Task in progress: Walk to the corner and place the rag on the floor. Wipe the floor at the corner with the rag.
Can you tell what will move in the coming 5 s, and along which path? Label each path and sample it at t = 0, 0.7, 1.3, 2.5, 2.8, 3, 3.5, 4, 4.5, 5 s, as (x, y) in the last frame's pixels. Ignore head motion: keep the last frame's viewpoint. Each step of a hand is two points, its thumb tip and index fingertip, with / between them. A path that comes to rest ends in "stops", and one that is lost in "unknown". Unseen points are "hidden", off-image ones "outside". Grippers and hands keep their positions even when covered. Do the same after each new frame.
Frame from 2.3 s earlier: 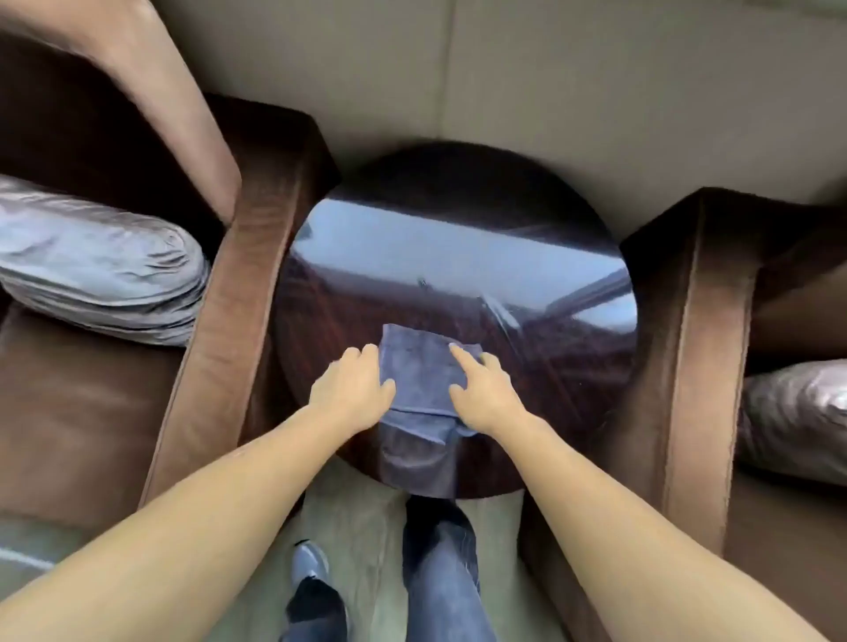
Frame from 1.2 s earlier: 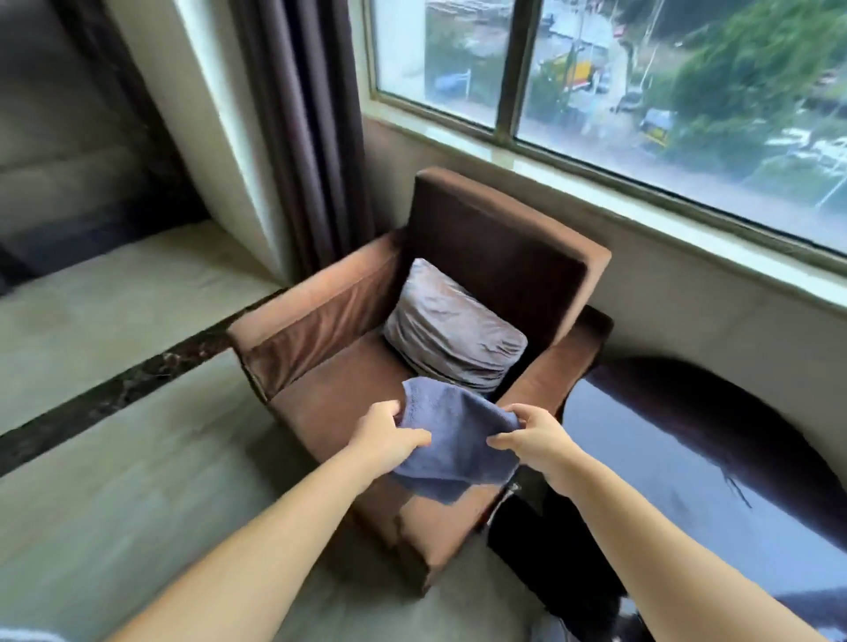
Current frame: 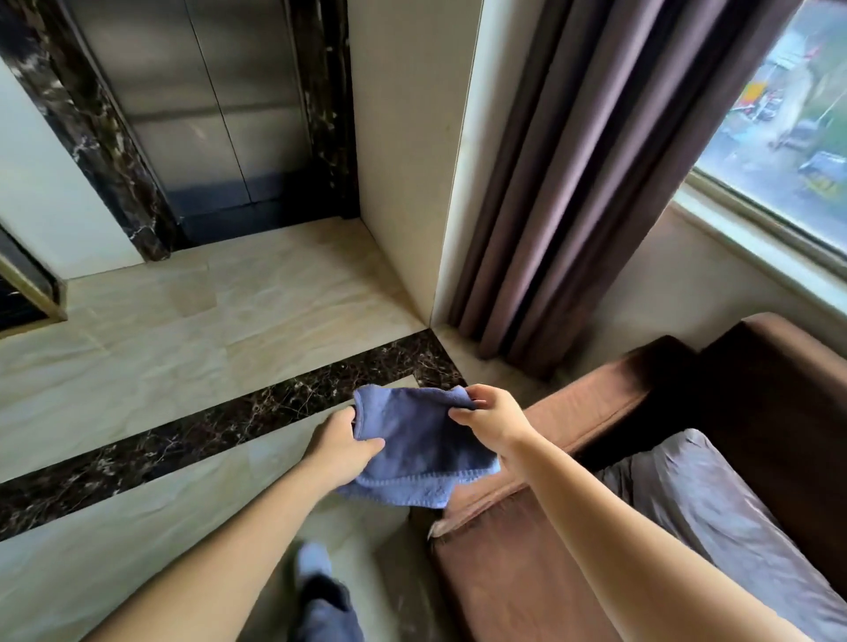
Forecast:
dark blue rag: (420, 443) (395, 272) (399, 330) (389, 290) (397, 311) (384, 286) (388, 310) (367, 255) (359, 234) (359, 246)
left hand: (381, 445)/(378, 431) (381, 274)/(377, 276) (389, 337)/(389, 334) (376, 318)/(367, 309) (369, 296)/(361, 293) (363, 287)/(356, 285) (364, 287)/(357, 289) (350, 258)/(340, 253) (347, 250)/(336, 248) (341, 243)/(332, 238)
right hand: (449, 415)/(450, 408) (411, 258)/(412, 258) (411, 322)/(413, 316) (382, 290)/(385, 283) (387, 313)/(391, 308) (375, 285)/(378, 279) (379, 311)/(384, 310) (359, 255)/(361, 247) (351, 234)/(352, 227) (351, 247)/(352, 241)

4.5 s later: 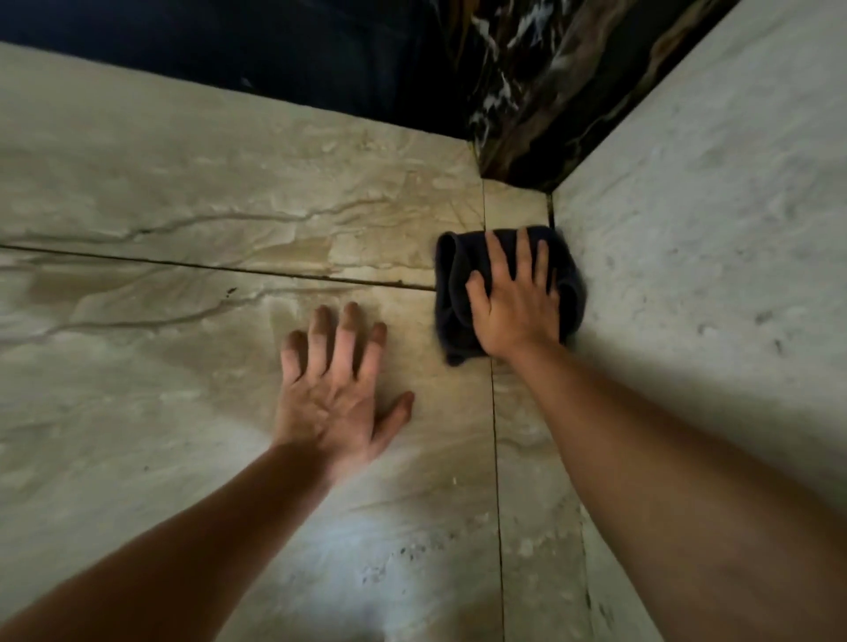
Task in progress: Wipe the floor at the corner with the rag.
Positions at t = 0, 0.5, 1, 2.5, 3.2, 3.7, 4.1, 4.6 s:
dark blue rag: (507, 293) (485, 384) (485, 312) (405, 203) (380, 50) (401, 99) (412, 154) (449, 267)
left hand: (411, 395)/(369, 328) (402, 326)/(373, 262) (395, 318)/(414, 228) (363, 222)/(321, 190) (345, 131)/(298, 92) (340, 143)/(297, 108) (341, 127)/(296, 88) (391, 173)/(355, 136)
right hand: (476, 275)/(495, 235) (440, 370)/(464, 323) (459, 282)/(486, 247) (367, 201)/(374, 163) (339, 33)/outside (363, 91)/(377, 56) (381, 153)/(394, 117) (489, 244)/(524, 215)

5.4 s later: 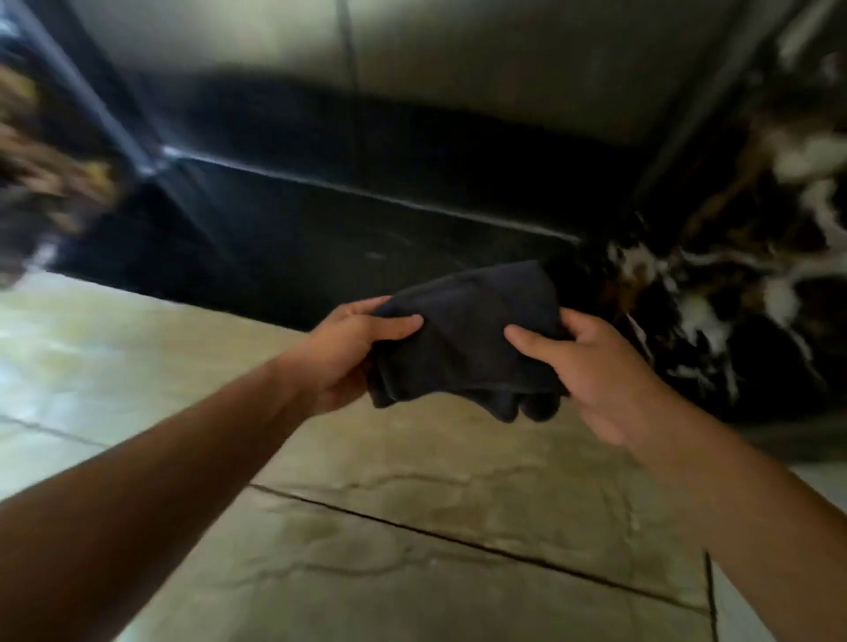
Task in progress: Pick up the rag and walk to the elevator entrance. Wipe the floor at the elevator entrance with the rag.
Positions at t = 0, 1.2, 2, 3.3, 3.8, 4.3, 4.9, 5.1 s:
dark blue rag: (466, 339) hidden (111, 247) (71, 357) outside outside outside outside

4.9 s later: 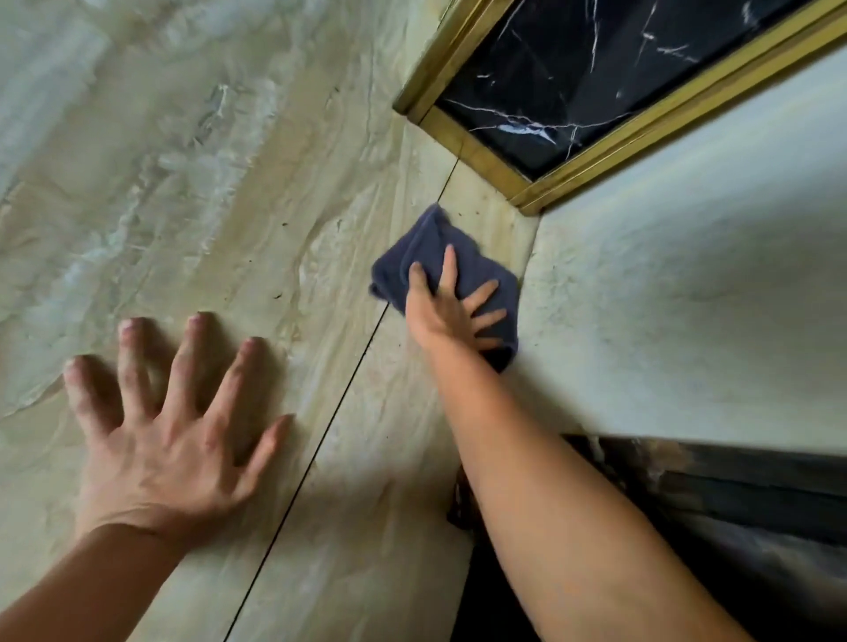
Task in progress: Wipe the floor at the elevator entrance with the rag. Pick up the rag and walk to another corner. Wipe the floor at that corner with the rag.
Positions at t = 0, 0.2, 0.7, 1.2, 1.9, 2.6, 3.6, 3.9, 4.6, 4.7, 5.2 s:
dark blue rag: (447, 289) (467, 254) (429, 314) outside hidden hidden hidden hidden outside outside (569, 18)
left hand: (278, 427)/(242, 350) (277, 421)/(244, 344) (286, 420)/(246, 344) outside unknown
right hand: (417, 261)/(452, 247) (444, 237)/(468, 221) (388, 307)/(420, 278) outside unknown

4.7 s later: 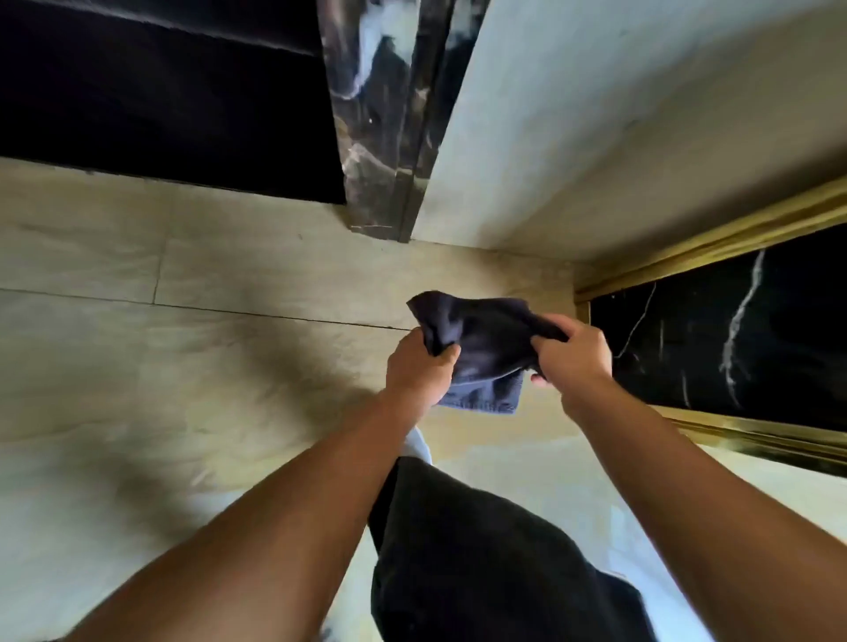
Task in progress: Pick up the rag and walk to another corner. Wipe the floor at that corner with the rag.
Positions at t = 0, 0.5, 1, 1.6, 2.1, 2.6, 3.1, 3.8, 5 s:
dark blue rag: (484, 348) (463, 297) (417, 294) (444, 306) (381, 316) (396, 330) (328, 336) (295, 216) (254, 100)
left hand: (455, 342)/(439, 346) (383, 324)/(362, 287) (360, 320)/(332, 287) (339, 304)/(310, 269) (322, 310)/(293, 271) (327, 308)/(294, 271) (258, 257)/(219, 237) (244, 251)/(203, 226) (236, 239)/(202, 224)
right hand: (535, 340)/(529, 317) (456, 310)/(481, 280) (408, 299)/(406, 273) (430, 315)/(438, 288) (366, 339)/(360, 305) (383, 349)/(382, 316) (308, 350)/(313, 318) (274, 225)/(281, 196) (236, 112)/(243, 80)

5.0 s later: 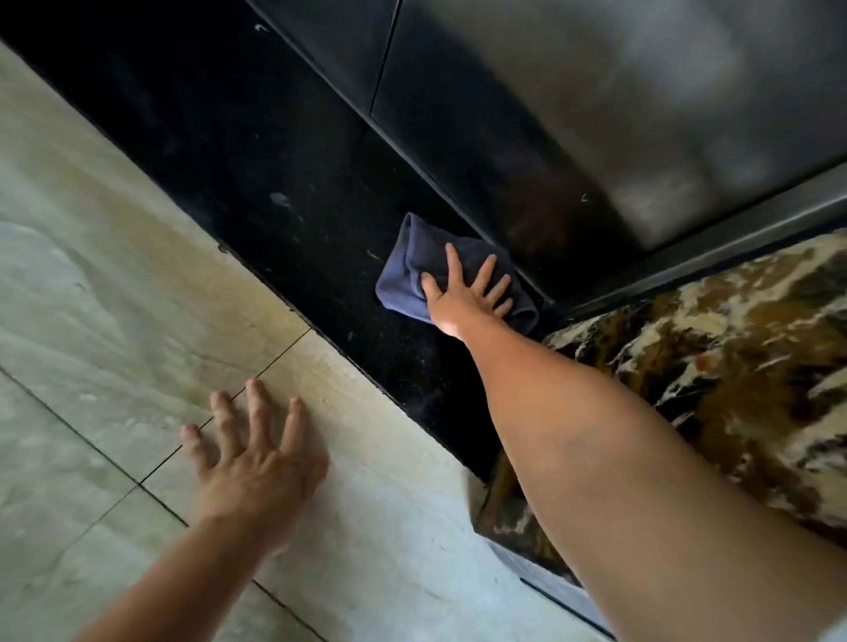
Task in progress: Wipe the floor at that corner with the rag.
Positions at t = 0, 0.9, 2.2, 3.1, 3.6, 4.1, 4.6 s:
dark blue rag: (450, 278) (349, 223) outside outside outside outside outside
left hand: (326, 445)/(296, 386) (139, 234)/(122, 214) outside outside outside outside outside
right hand: (424, 277)/(451, 252) (362, 233)/(354, 205) outside outside outside outside outside

